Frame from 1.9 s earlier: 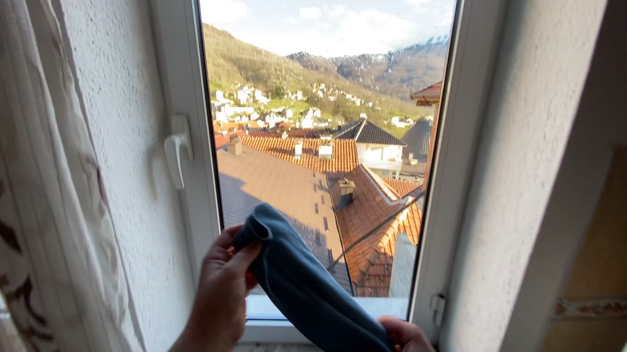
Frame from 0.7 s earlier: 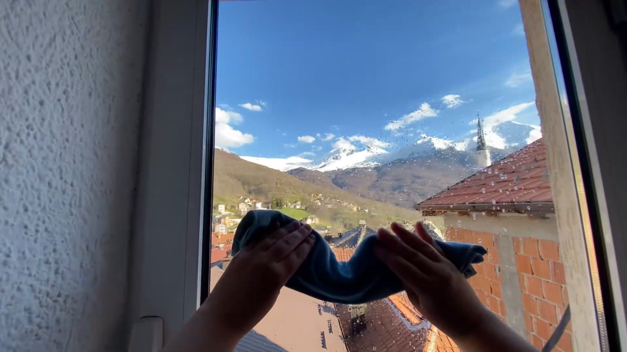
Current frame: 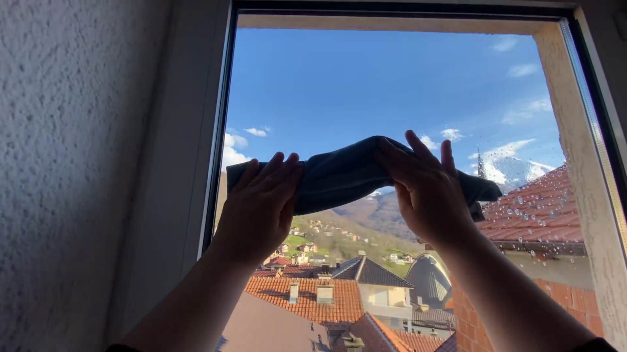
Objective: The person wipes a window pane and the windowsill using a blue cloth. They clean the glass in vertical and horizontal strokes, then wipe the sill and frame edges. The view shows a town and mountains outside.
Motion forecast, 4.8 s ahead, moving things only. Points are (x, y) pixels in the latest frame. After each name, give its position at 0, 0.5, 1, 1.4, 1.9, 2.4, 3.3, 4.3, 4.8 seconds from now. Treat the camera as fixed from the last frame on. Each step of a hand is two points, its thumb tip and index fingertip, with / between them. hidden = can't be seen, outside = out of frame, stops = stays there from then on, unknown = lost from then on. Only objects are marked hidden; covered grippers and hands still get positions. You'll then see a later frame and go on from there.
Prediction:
blue cloth: (353, 174) (343, 269) (322, 161) (287, 171) (296, 217) (262, 113) (296, 38) (430, 32) (516, 48)
left hand: (292, 198)/(304, 170) (309, 222)/(315, 183) (290, 186)/(291, 146) (292, 211)/(280, 170) (279, 220)/(276, 182) (246, 145)/(256, 133) (278, 62)/(285, 46) (411, 55)/(412, 23) (495, 73)/(495, 41)
right hand: (393, 182)/(380, 176) (385, 264)/(362, 233) (335, 171)/(336, 140) (277, 181)/(282, 157) (294, 225)/(292, 184) (256, 115)/(262, 84) (297, 48)/(301, 28) (442, 37)/(437, 14) (524, 53)/(518, 29)

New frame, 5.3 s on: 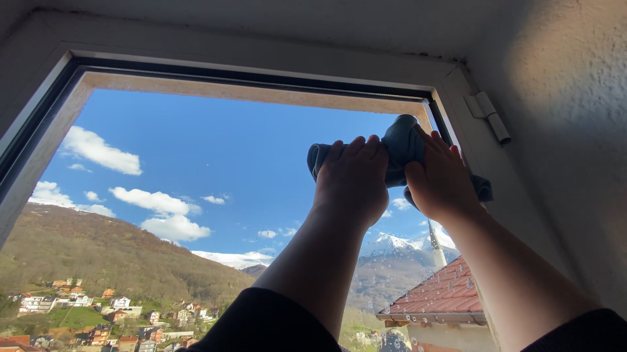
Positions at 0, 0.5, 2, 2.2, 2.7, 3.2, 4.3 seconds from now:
blue cloth: (400, 156) (387, 184) (87, 218) (84, 228) (127, 267) (265, 261) (342, 350)
left hand: (376, 177)/(383, 150) (356, 208)/(367, 183) (53, 251)/(76, 208) (50, 273)/(69, 225) (108, 311)/(88, 249) (239, 303)/(232, 239) outside
right hand: (404, 162)/(404, 137) (396, 193)/(405, 159) (72, 229)/(104, 181) (79, 241)/(105, 193) (156, 278)/(142, 222) (279, 264)/(267, 220) outside/(339, 309)

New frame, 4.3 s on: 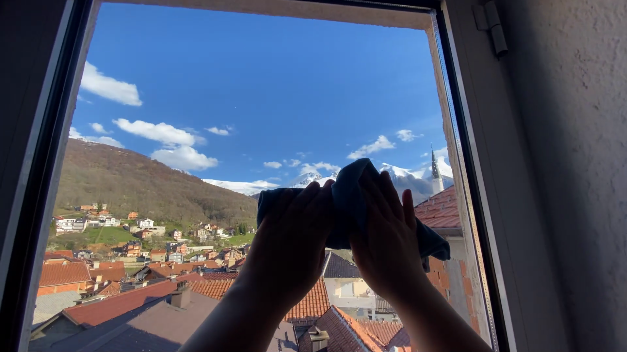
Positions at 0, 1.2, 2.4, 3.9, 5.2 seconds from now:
blue cloth: (350, 208) (431, 214) (346, 280) (361, 322) outside
left hand: (311, 227)/(333, 214) (398, 231)/(417, 199) (317, 304)/(325, 252) (321, 325)/(352, 299) outside
right hand: (357, 221)/(349, 183) (423, 233)/(433, 189) (352, 302)/(354, 254) outside/(377, 297) outside/(247, 330)

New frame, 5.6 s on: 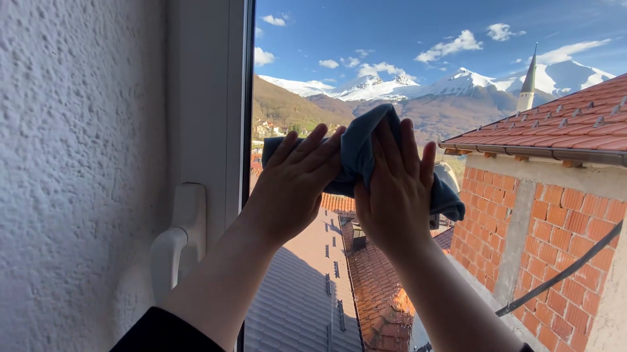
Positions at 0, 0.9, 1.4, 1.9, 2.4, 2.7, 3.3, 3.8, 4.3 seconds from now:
blue cloth: (359, 156) (313, 256) (428, 230) (577, 252) outside (583, 310) (455, 293) (339, 280) (301, 298)
left hand: (321, 177)/(352, 148) (295, 286)/(311, 251) (396, 258)/(422, 218) (535, 274)/(567, 239) (604, 287)/outside (543, 315)/(581, 291) (405, 298)/(445, 284) (315, 306)/(335, 279) (293, 331)/(300, 299)
right hand: (357, 178)/(373, 129) (325, 290)/(322, 245) (433, 256)/(439, 209) (569, 273)/(589, 226) (604, 315)/outside (566, 333)/(608, 301) (440, 313)/(478, 276) (336, 310)/(357, 261) (305, 316)/(300, 284)

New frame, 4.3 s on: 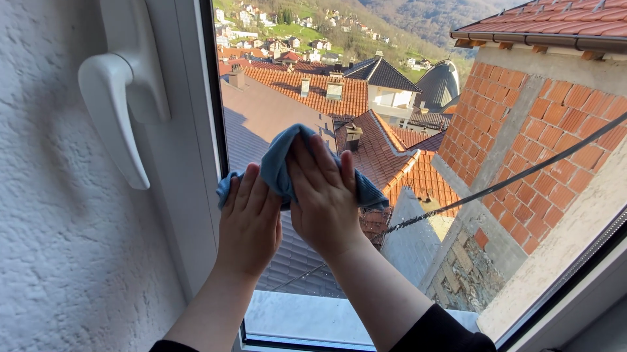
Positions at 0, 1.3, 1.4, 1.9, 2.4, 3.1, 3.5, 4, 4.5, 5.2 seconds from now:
blue cloth: (286, 171) (487, 232) (508, 234) (535, 264) (454, 283) (314, 268) (289, 278) (331, 339) (359, 339) (415, 233)
left hand: (280, 204)/(286, 173) (459, 246)/(484, 224) (475, 245)/(503, 225) (496, 260)/(532, 246) (415, 289)/(451, 275) (288, 287)/(308, 267) (266, 297)/(288, 271) (326, 340)/(313, 290) (357, 312)/(343, 311) (405, 274)/(414, 227)
right hand: (290, 187)/(284, 156) (475, 250)/(499, 216) (487, 251)/(517, 219) (498, 270)/(556, 252) (433, 299)/(484, 279) (311, 290)/(327, 258) (296, 299)/(292, 269) (349, 320)/(337, 303) (365, 340)/(386, 282) (421, 257)/(421, 217)

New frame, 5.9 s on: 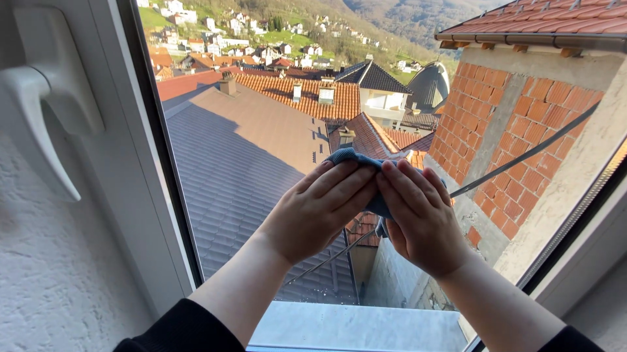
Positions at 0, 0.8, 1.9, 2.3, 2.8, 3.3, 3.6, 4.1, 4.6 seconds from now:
blue cloth: (374, 181) (332, 288) outside outside (282, 196) (229, 169) (235, 211) (246, 256) (252, 296)
left hand: (356, 205)/(377, 186) (313, 307)/(332, 301) outside outside (251, 220)/(278, 205) (208, 195)/(220, 175) (212, 242)/(225, 220) (219, 284)/(234, 263) (230, 325)/(241, 307)
right hand: (388, 213)/(379, 179) (356, 315)/(334, 298) outside outside (303, 220)/(280, 198) (245, 191)/(219, 176) (244, 239)/(221, 225) (256, 278)/(231, 269) (258, 322)/(239, 314)

